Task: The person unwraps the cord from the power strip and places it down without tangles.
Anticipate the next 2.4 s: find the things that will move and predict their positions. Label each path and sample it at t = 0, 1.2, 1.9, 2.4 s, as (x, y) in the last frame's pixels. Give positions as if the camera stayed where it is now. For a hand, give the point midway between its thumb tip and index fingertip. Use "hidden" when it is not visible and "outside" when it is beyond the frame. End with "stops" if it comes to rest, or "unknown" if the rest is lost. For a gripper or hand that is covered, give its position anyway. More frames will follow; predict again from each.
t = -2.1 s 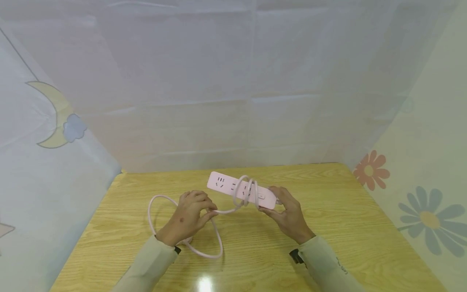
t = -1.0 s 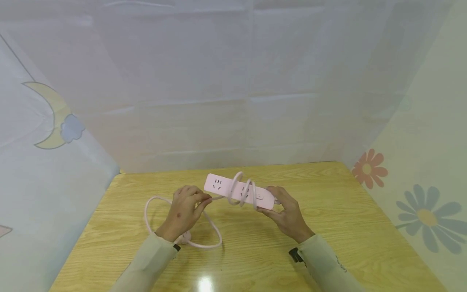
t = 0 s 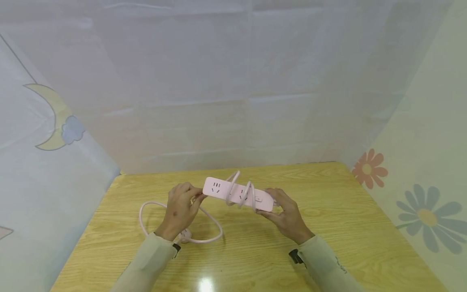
left hand: (210, 197) (204, 189) stops

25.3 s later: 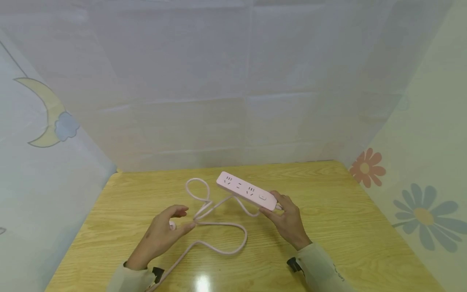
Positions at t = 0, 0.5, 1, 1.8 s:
pink power strip with cord: (247, 190) (251, 191) (257, 191) (262, 193)
right hand: (268, 204) (271, 203) (274, 202) (280, 204)

